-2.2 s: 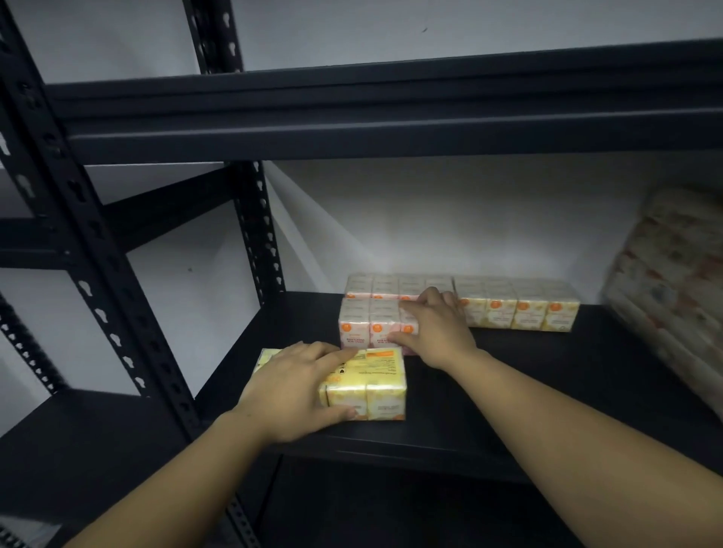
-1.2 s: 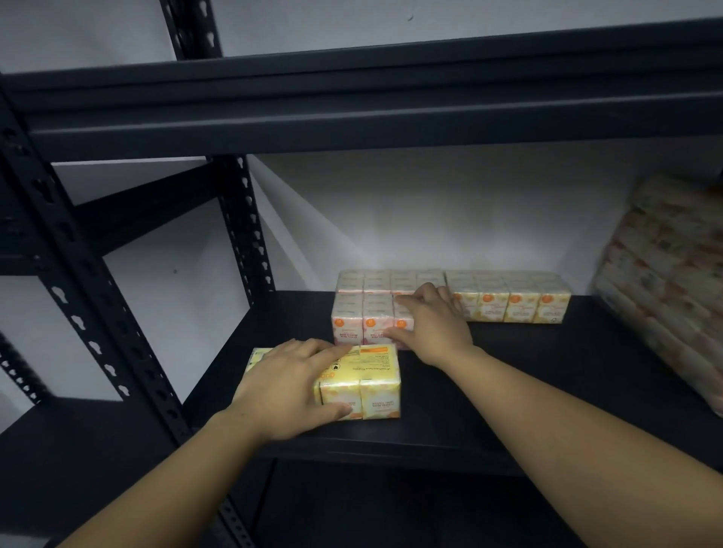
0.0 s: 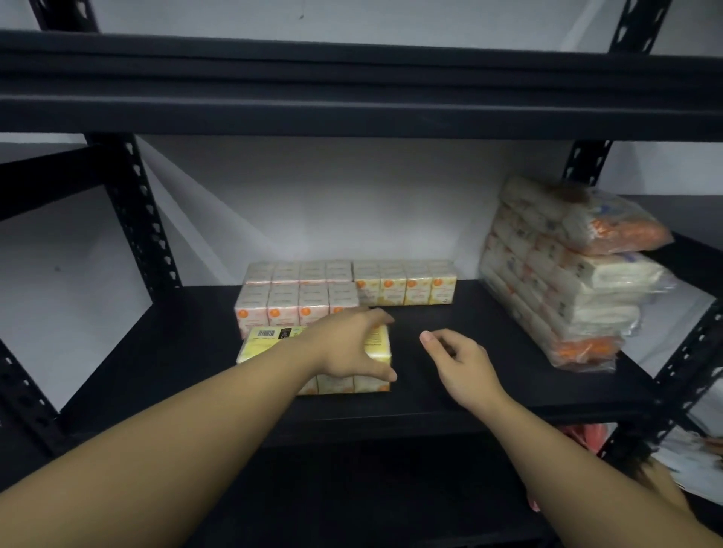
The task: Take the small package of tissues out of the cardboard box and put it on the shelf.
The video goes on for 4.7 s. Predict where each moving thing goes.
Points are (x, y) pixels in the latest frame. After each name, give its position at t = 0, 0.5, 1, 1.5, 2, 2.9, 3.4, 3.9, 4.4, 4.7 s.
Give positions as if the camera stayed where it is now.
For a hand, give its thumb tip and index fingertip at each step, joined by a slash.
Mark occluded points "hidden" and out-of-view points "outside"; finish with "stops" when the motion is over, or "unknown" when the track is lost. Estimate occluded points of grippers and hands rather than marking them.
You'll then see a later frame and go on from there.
yellow tissue pack: (314, 358) (371, 315) (342, 318) (396, 353) (416, 347) (416, 310) stops
left hand: (397, 374)/(393, 314) (389, 268)/(384, 233) (338, 294)/(326, 247) (354, 372)/(346, 321) (332, 319)/(326, 288) (316, 330)/(316, 296) (323, 319)/(321, 288) (325, 310)/(322, 286) (328, 327)/(321, 289) (319, 391)/(312, 349)
right hand: (424, 334)/(418, 340) (390, 344)/(405, 303) (355, 339)/(363, 312) (403, 364)/(412, 317) (365, 362)/(380, 316) (375, 316)/(387, 282) (374, 313)/(387, 280) (375, 312)/(388, 280) (375, 317)/(387, 283) (363, 375)/(376, 346)

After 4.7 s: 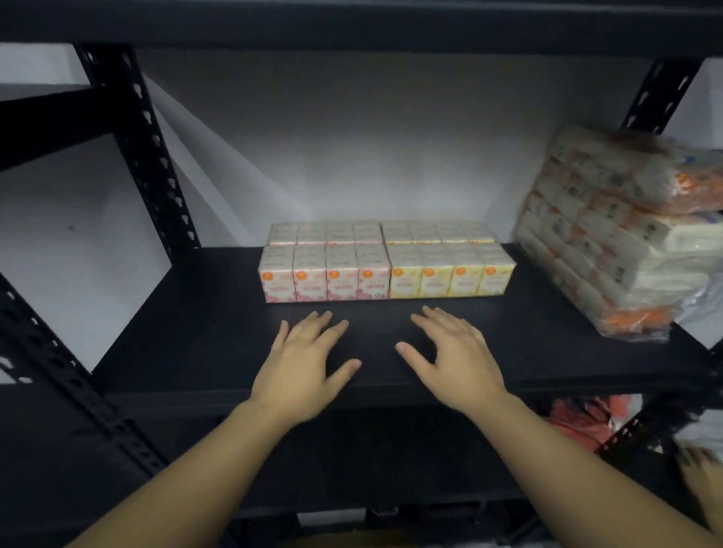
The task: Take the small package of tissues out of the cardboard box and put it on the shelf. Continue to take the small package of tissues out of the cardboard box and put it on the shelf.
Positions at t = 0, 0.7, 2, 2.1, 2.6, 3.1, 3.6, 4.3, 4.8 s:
yellow tissue pack: hidden outside outside outside outside outside outside (408, 535) (329, 366)
pink tissue pack: hidden outside outside outside outside outside outside outside (417, 398)
left hand: (356, 356)/(345, 313) outside/(332, 486) outside outside outside outside outside (385, 508)/(364, 455) (332, 346)/(312, 293)
right hand: (402, 341)/(413, 311) (415, 526)/(425, 472) outside outside outside outside outside (478, 443)/(477, 408) (412, 306)/(424, 281)

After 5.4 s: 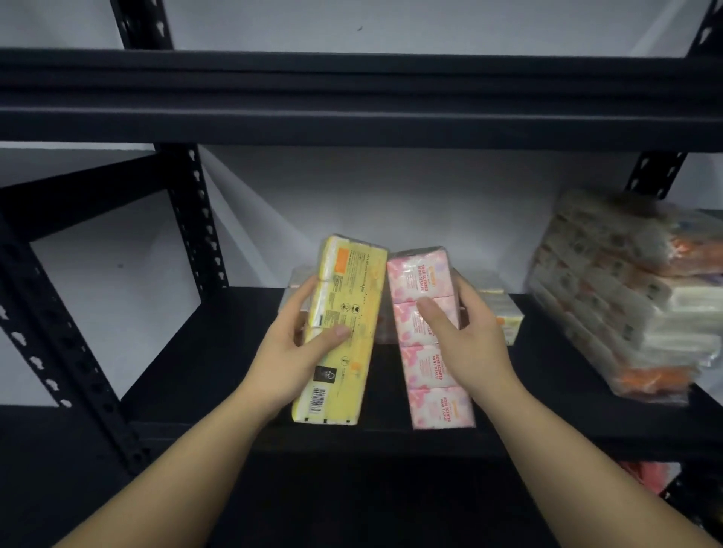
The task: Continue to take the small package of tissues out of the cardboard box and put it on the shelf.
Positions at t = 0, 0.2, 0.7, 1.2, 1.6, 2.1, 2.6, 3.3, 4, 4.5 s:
yellow tissue pack: (340, 330) (334, 335) (323, 381) (290, 376) (269, 371) stops
pink tissue pack: (430, 338) (465, 342) (478, 383) (477, 383) (463, 380) (492, 388) (521, 421) (497, 416) (491, 406) (473, 390)
left hand: (344, 330)/(323, 275) (344, 343)/(325, 278) (338, 395)/(356, 332) (306, 390)/(323, 334) (317, 357)/(315, 320) (458, 381)/(437, 342) (539, 423)/(492, 330) (495, 417)/(441, 337) (462, 377)/(454, 374) (424, 365)/(418, 352)
right hand: (422, 298)/(430, 270) (435, 316)/(445, 271) (437, 393)/(423, 337) (450, 388)/(448, 331) (438, 348)/(444, 334) (496, 375)/(504, 365) (541, 399)/(547, 396) (506, 364)/(517, 342) (504, 385)/(504, 354) (460, 387)/(472, 339)

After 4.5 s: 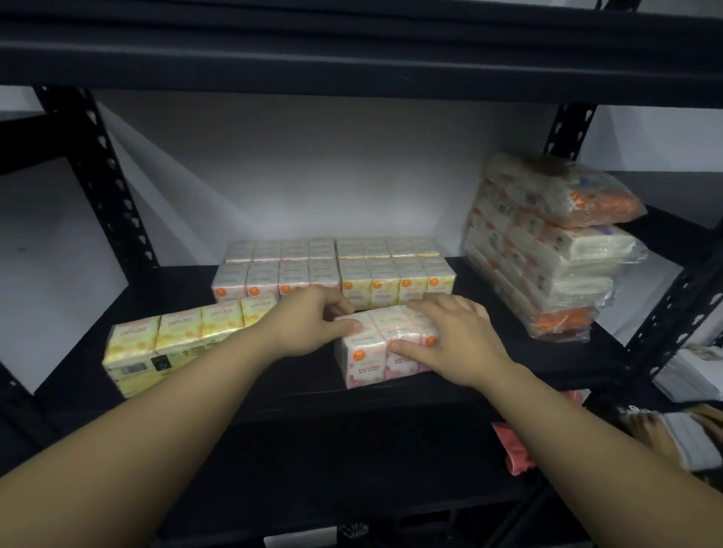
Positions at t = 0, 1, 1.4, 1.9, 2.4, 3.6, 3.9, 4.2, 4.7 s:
yellow tissue pack: (192, 341) (145, 376) (150, 375) (163, 377) (265, 371) (454, 311) (422, 306) (402, 302) (427, 292)
pink tissue pack: (404, 343) (292, 316) (278, 316) stops
left hand: (361, 326)/(356, 314) (165, 404)/(178, 341) (167, 401)/(180, 339) (184, 403)/(196, 337) (287, 398)/(289, 327) (500, 294)/(467, 242) (439, 285)/(423, 224) (419, 258)/(388, 226) (396, 267)/(382, 240)
right hand: (394, 342)/(407, 298) (272, 327)/(295, 293) (260, 325)/(283, 292) (273, 328)/(289, 293) (357, 317)/(365, 299) (503, 236)/(495, 272) (451, 308)/(442, 300) (423, 325)/(424, 315) (447, 314)/(468, 299)

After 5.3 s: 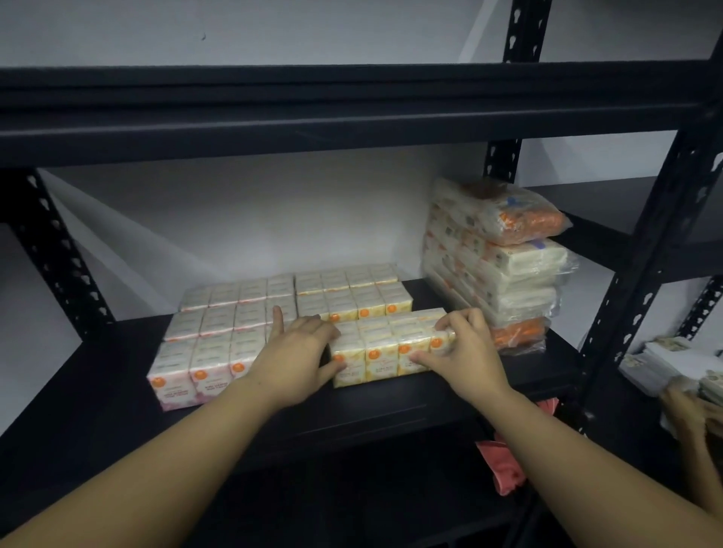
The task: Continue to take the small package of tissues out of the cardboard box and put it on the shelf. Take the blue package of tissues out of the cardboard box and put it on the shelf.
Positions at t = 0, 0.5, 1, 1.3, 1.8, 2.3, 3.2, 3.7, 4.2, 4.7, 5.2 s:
yellow tissue pack: (391, 347) (384, 347) (363, 342) stops
left hand: (347, 357)/(341, 328) (281, 367)/(265, 332) (254, 370)/(258, 331) (256, 364)/(259, 325) (254, 403)/(253, 357) outside/(262, 484) outside outside outside outside outside
right hand: (412, 358)/(436, 333) (392, 358)/(415, 315) (365, 352)/(391, 310) (365, 351)/(389, 310) (348, 375)/(377, 327) (320, 508)/(332, 455) outside outside outside outside outside

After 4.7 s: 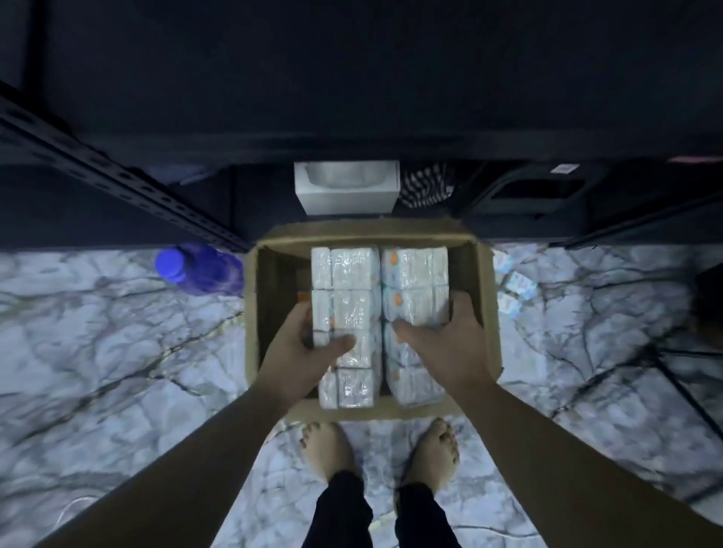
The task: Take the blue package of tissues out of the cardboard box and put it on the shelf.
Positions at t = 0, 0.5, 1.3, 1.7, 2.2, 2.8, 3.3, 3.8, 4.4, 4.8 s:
blue and white tissue pack: (416, 325) outside hidden hidden hidden hidden hidden hidden hidden hidden
left hand: (347, 344)/(335, 316) (464, 481)/(376, 306) unknown
right hand: (395, 321)/(431, 305) (589, 410)/(628, 339) unknown

